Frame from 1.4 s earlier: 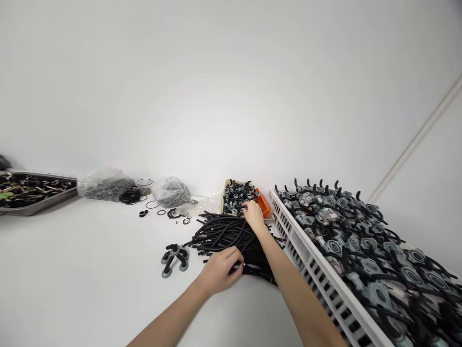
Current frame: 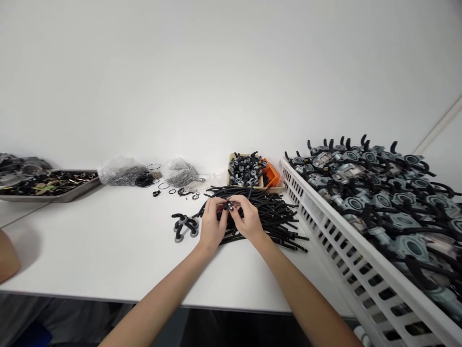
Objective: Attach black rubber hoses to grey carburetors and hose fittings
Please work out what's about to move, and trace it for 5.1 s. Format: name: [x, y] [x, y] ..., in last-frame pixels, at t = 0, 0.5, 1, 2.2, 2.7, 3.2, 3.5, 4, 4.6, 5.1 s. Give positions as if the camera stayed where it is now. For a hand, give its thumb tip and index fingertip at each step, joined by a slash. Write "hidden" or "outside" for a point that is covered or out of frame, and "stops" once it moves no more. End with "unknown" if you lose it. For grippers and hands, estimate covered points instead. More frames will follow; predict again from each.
grey fitting with curved black rubber hose: [227, 206] [227, 204] [227, 205] [157, 217] [158, 221] [163, 222] [166, 221] stops
left hand: [223, 207]/[226, 203] [226, 206]/[223, 204] [227, 207]/[226, 199] [157, 219]/[154, 211] [159, 226]/[159, 218] [164, 228]/[162, 222] [166, 227]/[165, 221] stops

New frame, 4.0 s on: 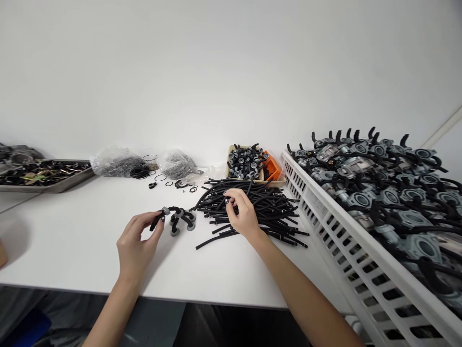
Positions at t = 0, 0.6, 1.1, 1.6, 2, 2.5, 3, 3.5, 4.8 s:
grey fitting with curved black rubber hose: [161, 214] [161, 213] [161, 214] [162, 213] [162, 212] [163, 213] [163, 213] [163, 215] [227, 235]
left hand: [161, 221]/[160, 215] [162, 220]/[161, 213] [161, 220]/[160, 214] [161, 220]/[160, 213] [162, 220]/[161, 213] [162, 219]/[161, 212] [163, 220]/[161, 213] [162, 221]/[163, 215] [223, 237]/[231, 237]
right hand: [230, 202]/[223, 196] [231, 202]/[223, 196] [230, 203]/[223, 196] [230, 203]/[222, 196] [230, 203]/[222, 196] [230, 203]/[222, 196] [257, 181]/[252, 173] [257, 174]/[251, 171] [260, 182]/[261, 175]

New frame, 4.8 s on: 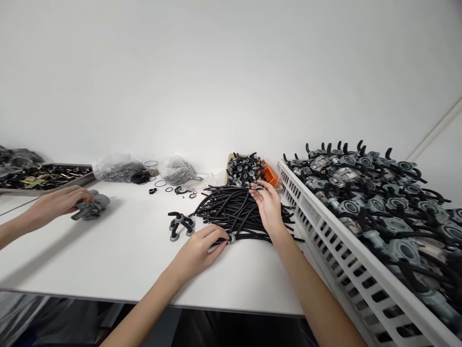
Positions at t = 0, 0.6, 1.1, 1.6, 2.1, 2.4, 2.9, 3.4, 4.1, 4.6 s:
grey fitting with curved black rubber hose: [226, 239] [235, 248] [235, 248] [235, 248] [235, 248] [235, 248] [235, 248] hidden hidden hidden
grey fitting with curved black rubber hose: [257, 187] [262, 189] [260, 191] [260, 192] [260, 193] [260, 192] [260, 193] [262, 189] [255, 193] [254, 196]
grey metal carburetor: [91, 206] [91, 206] [143, 204] [163, 225] [207, 269] [233, 272] [226, 273] [270, 245] [251, 231] [251, 229]
left hand: [223, 241]/[230, 242] [162, 226]/[160, 221] [133, 214]/[128, 222] unknown
right hand: [258, 188]/[259, 182] [264, 190]/[261, 183] [261, 192]/[257, 185] [260, 193]/[257, 186] [260, 194]/[256, 188] [259, 194]/[256, 188] [259, 195]/[255, 189] [261, 191]/[264, 188] [254, 194]/[253, 188] [252, 199]/[248, 195]

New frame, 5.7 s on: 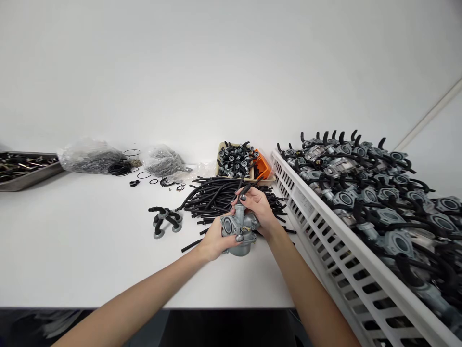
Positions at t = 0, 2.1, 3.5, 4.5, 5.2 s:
right hand: [239, 197]/[237, 194] [242, 202]/[235, 203] [244, 202]/[233, 206] [240, 208]/[230, 206] [242, 208]/[232, 211]

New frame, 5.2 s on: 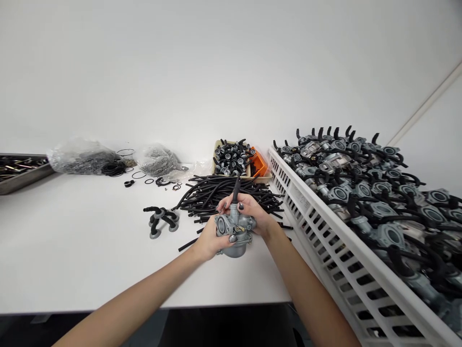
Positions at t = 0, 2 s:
left hand: [238, 239]/[243, 223] [216, 228]/[234, 221]

